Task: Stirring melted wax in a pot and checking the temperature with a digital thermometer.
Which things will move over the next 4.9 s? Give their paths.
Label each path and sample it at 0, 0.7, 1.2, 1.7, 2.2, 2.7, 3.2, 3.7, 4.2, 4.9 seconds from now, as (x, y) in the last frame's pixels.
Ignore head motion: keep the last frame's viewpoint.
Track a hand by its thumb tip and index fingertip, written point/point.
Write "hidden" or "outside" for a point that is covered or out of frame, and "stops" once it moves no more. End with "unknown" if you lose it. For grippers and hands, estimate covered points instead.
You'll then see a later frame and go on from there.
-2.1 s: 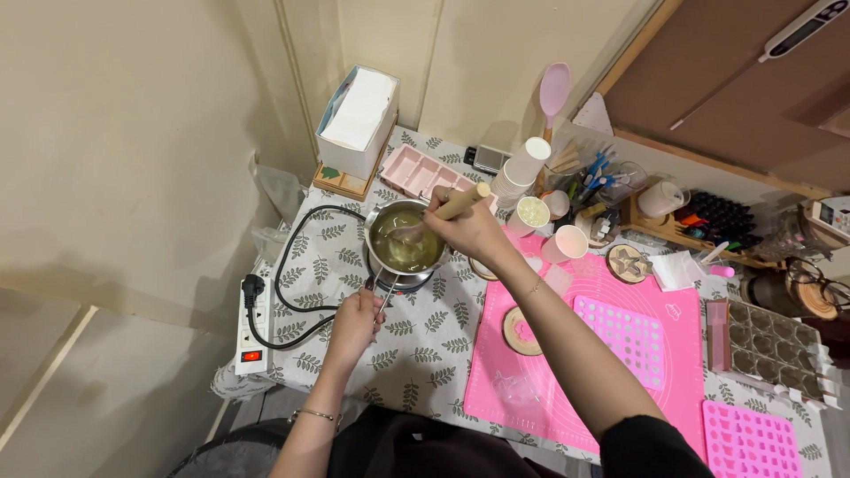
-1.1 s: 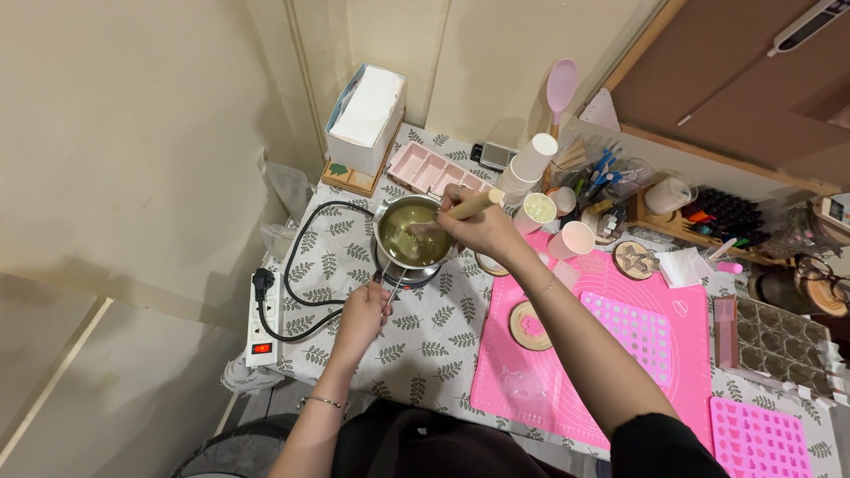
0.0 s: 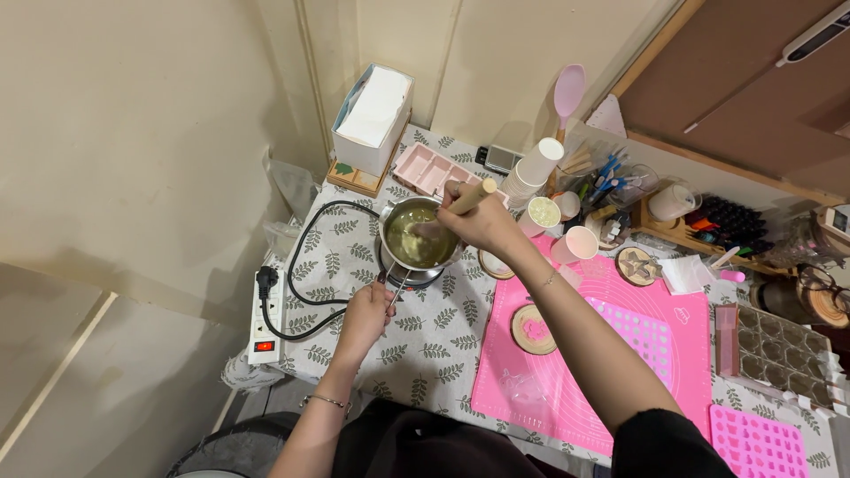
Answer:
pink silicone spatula with wooden handle: (456, 210) (454, 223) (453, 211) (480, 217) (483, 221) (486, 220) (461, 212) (465, 217) (459, 220) (455, 222)
right hand: (442, 214)/(454, 212) (442, 226)/(458, 229) (439, 215)/(450, 219) (478, 215)/(479, 214) (485, 218)/(488, 215) (485, 219)/(487, 217) (451, 208)/(460, 211) (452, 221)/(462, 224) (447, 225)/(458, 222) (444, 227)/(451, 226)

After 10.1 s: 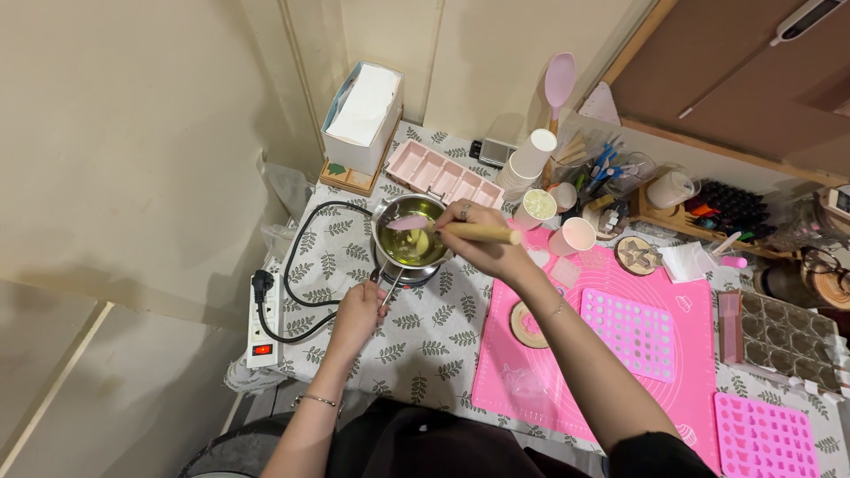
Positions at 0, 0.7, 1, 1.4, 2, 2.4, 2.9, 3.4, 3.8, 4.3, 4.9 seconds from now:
pink silicone spatula with wooden handle: (452, 230) (454, 217) (449, 221) (452, 221) (446, 199) (435, 201) (444, 203) (438, 205) (434, 206) (434, 204) (441, 201)
right hand: (443, 238)/(444, 235) (448, 226)/(443, 222) (443, 233)/(436, 228) (443, 238)/(438, 232) (431, 208)/(437, 206) (422, 201)/(434, 202) stops

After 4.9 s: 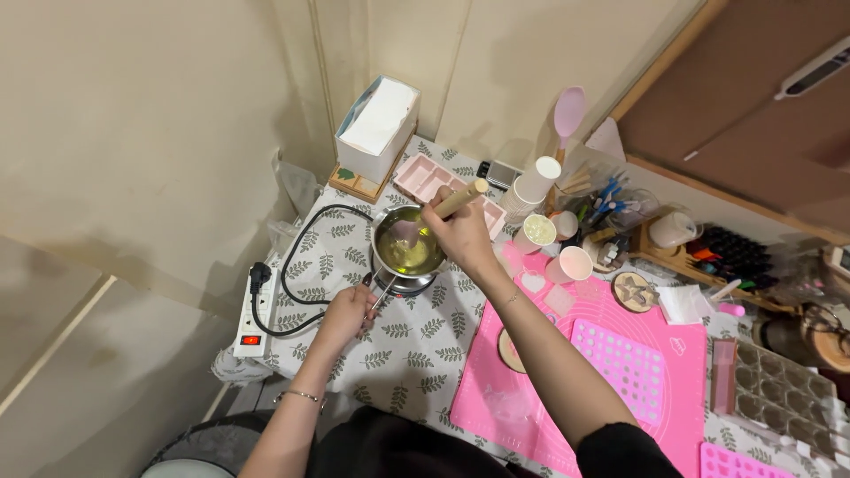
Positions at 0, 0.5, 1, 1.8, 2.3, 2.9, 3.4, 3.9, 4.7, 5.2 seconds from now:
pink silicone spatula with wooden handle: (440, 211) (437, 217) (463, 226) (443, 218) (448, 227) (455, 219) (457, 209) (419, 220) (468, 222) (467, 222)
right hand: (424, 210)/(435, 214) (426, 208)/(434, 213) (449, 221)/(456, 234) (431, 220)/(437, 218) (434, 217)/(446, 229) (440, 209)/(452, 222) (448, 200)/(455, 210) (408, 228)/(411, 224) (457, 215)/(461, 229) (456, 212)/(463, 222)

